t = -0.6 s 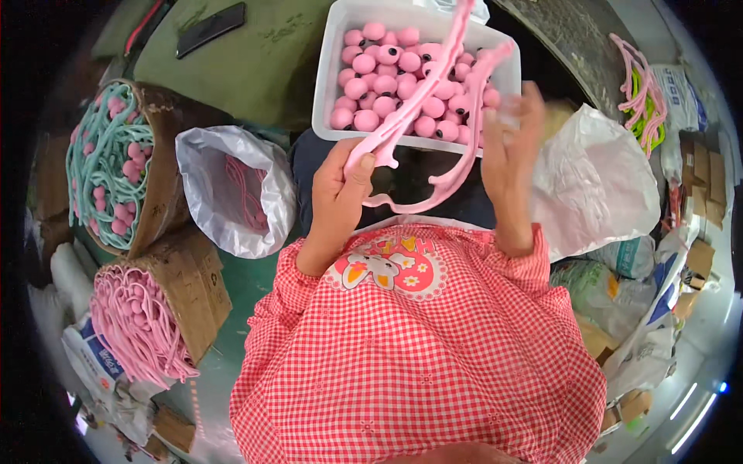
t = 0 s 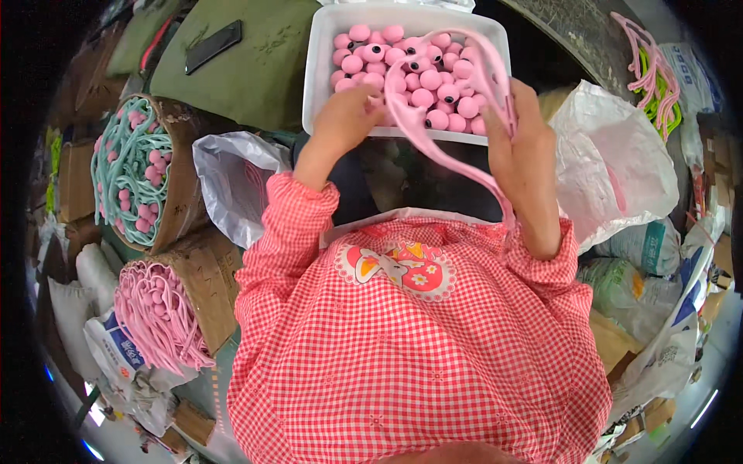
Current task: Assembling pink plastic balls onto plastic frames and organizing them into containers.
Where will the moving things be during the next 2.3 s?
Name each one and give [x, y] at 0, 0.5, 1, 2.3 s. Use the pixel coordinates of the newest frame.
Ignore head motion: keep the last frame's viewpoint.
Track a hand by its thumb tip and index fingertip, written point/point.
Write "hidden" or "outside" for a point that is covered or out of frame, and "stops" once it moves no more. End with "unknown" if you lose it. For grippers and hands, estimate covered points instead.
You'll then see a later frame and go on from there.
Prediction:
pink plastic frame: [488, 58] [557, 70] [498, 64] [471, 76]
pink plastic ball: hidden [396, 94] [405, 114] [418, 122]
left hand: [383, 110]/[375, 97] [392, 97]/[390, 89] [387, 125]/[404, 100] [428, 139]/[425, 101]
right hand: [485, 112]/[497, 84] [517, 109]/[516, 112] [435, 121]/[449, 100] [460, 124]/[449, 120]

